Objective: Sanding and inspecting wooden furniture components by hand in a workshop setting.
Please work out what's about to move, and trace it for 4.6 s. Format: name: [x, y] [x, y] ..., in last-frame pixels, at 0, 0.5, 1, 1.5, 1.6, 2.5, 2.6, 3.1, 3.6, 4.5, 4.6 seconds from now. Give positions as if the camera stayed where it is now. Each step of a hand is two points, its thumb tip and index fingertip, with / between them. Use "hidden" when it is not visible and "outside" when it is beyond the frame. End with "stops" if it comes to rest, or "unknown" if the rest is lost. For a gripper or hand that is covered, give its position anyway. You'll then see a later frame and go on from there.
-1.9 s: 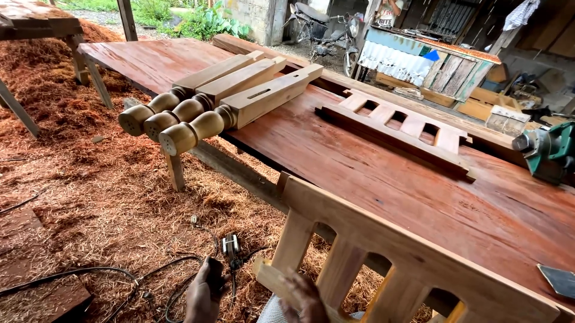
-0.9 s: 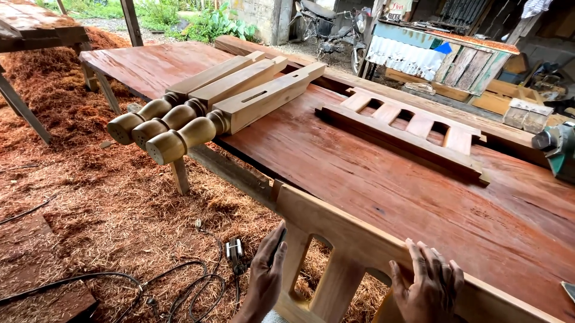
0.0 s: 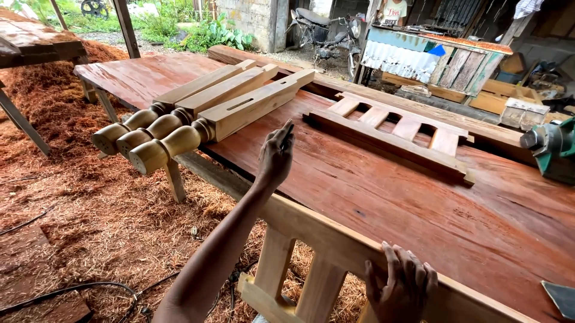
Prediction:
slatted wooden panel: [364, 260] [364, 263] [363, 258] [363, 265] [363, 267] [333, 269] [330, 269] [333, 286] [333, 286] [369, 312] [371, 313]
folded dark sandpaper piece: [287, 136] [276, 140] [212, 199] [204, 219] [216, 215] [229, 202] [228, 196] [201, 217] [244, 237] [245, 322] outside
left hand: [291, 135]/[288, 120] [280, 139]/[277, 125] [222, 195]/[222, 174] [211, 218]/[208, 195] [213, 224]/[214, 208] [206, 194]/[231, 190] [206, 191]/[229, 184] [178, 215]/[203, 206] [222, 226]/[251, 226] [233, 320]/outside outside
right hand: [369, 262]/[388, 244] [371, 263]/[390, 245] [373, 260]/[391, 244] [369, 273]/[390, 246] [368, 279]/[390, 245] [362, 224]/[391, 189] [291, 227]/[313, 192] [220, 273]/[220, 257] [258, 223]/[256, 221] [385, 271]/[407, 265] [383, 276]/[407, 266]

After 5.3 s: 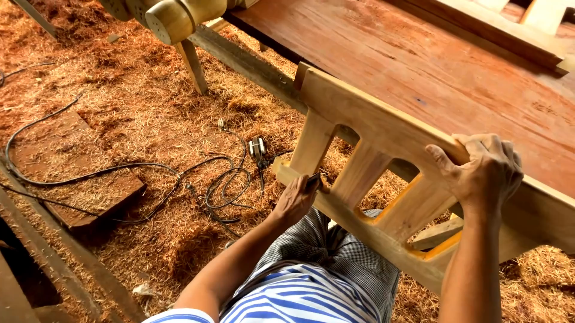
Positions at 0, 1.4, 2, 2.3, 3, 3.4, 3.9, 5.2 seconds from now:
slatted wooden panel: [427, 179] hidden [409, 161] [419, 168] [428, 175] [430, 175] [435, 177] [436, 180]
folded dark sandpaper piece: [313, 181] [327, 174] [326, 176] [346, 149] [344, 158] [347, 147] [348, 146] [330, 185]
left hand: [314, 191]/[317, 180] [327, 181]/[325, 163] [330, 179]/[330, 161] [345, 156]/[346, 136] [349, 182]/[340, 150] [345, 171]/[346, 143] [339, 175]/[348, 144] [329, 199]/[333, 174]

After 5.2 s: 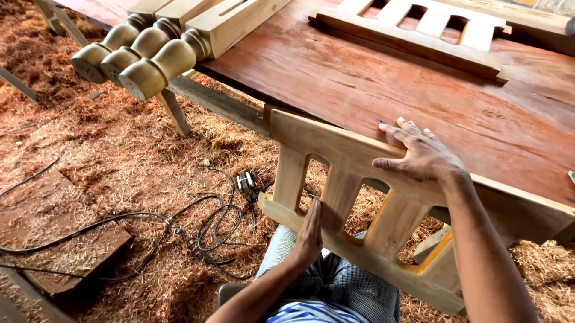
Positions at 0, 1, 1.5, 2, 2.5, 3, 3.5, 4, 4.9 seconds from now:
slatted wooden panel: [402, 194] [418, 193] [427, 204] [430, 205] [432, 206] [432, 203] [427, 203] stops
folded dark sandpaper piece: [316, 209] [336, 184] [349, 177] [349, 180] [350, 178] [347, 178] [347, 178] [345, 181] [331, 206]
left hand: [317, 223]/[317, 198] [333, 202]/[335, 178] [349, 202]/[351, 174] [345, 210]/[350, 178] [348, 207]/[351, 177] [344, 204]/[349, 178] [357, 205]/[349, 181] [359, 206]/[347, 180] [340, 224]/[336, 200]
right hand: [375, 167]/[384, 123] [401, 173]/[402, 137] [416, 168]/[429, 134] [418, 167]/[428, 137] [416, 166]/[424, 138] stops

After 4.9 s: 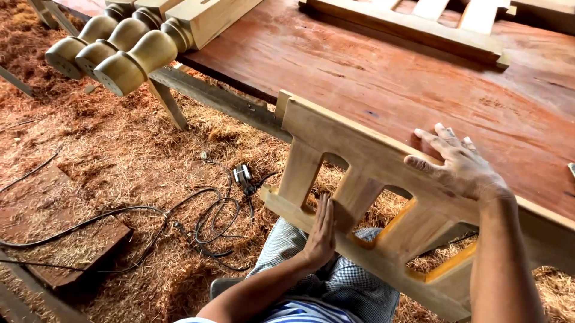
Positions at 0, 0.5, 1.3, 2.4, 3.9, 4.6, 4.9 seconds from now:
slatted wooden panel: [424, 202] [424, 200] [428, 201] [423, 200] [406, 191] [409, 178] [407, 176]
folded dark sandpaper piece: [326, 204] [325, 202] [338, 186] [338, 182] [328, 174] [327, 164] [326, 160]
left hand: [335, 221]/[332, 198] [327, 220]/[331, 196] [339, 208]/[344, 186] [342, 206]/[338, 176] [326, 184]/[331, 168] [331, 170]/[337, 150] [330, 167]/[332, 160]
right hand: [408, 163]/[421, 131] [409, 161]/[421, 130] [410, 162]/[422, 130] [409, 161]/[420, 130] [386, 154]/[407, 121] [385, 144]/[407, 110] [386, 142]/[409, 109]

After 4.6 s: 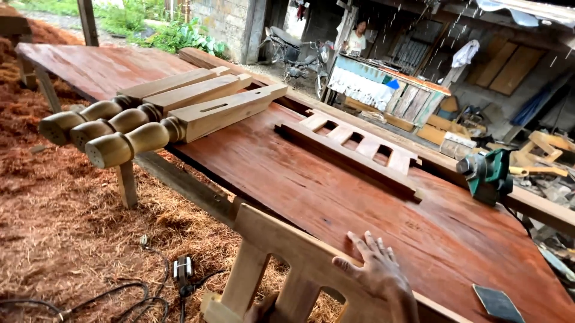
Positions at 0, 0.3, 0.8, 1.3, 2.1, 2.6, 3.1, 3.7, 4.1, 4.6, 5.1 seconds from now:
slatted wooden panel: [355, 298] [353, 296] [333, 281] [329, 284] [355, 299] [359, 303] stops
folded dark sandpaper piece: [279, 274] [279, 269] [278, 287] [267, 307] [273, 285] [260, 318] [264, 313] [263, 315] [275, 274] [282, 274] [278, 289]
left hand: [283, 282]/[291, 260] [283, 277]/[284, 270] [277, 294]/[287, 285] [272, 313]/[280, 294] [279, 281]/[284, 279] [272, 309]/[277, 302] [275, 305]/[282, 298] [273, 311]/[279, 305] [276, 271]/[282, 266] [283, 274]/[286, 279] [279, 295]/[286, 291]

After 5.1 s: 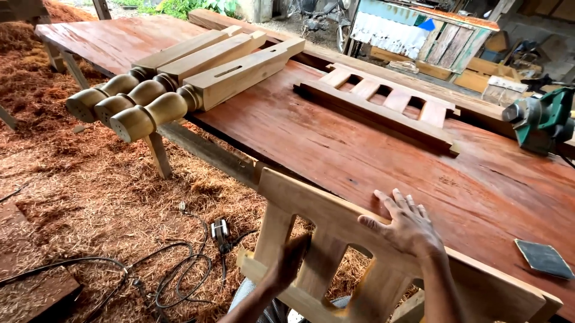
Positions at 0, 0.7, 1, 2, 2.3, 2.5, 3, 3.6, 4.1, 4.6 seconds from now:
folded dark sandpaper piece: [304, 244] [309, 231] [298, 258] [294, 266] [301, 239] [292, 271] [297, 253] [293, 269] stops
left hand: [305, 250]/[312, 246] [310, 237]/[316, 222] [301, 260]/[309, 249] [297, 265]/[303, 254] [305, 243]/[311, 232] [298, 268]/[305, 265] [301, 254]/[307, 248] [302, 269]/[308, 266] [300, 270]/[307, 269] [289, 264]/[305, 261]

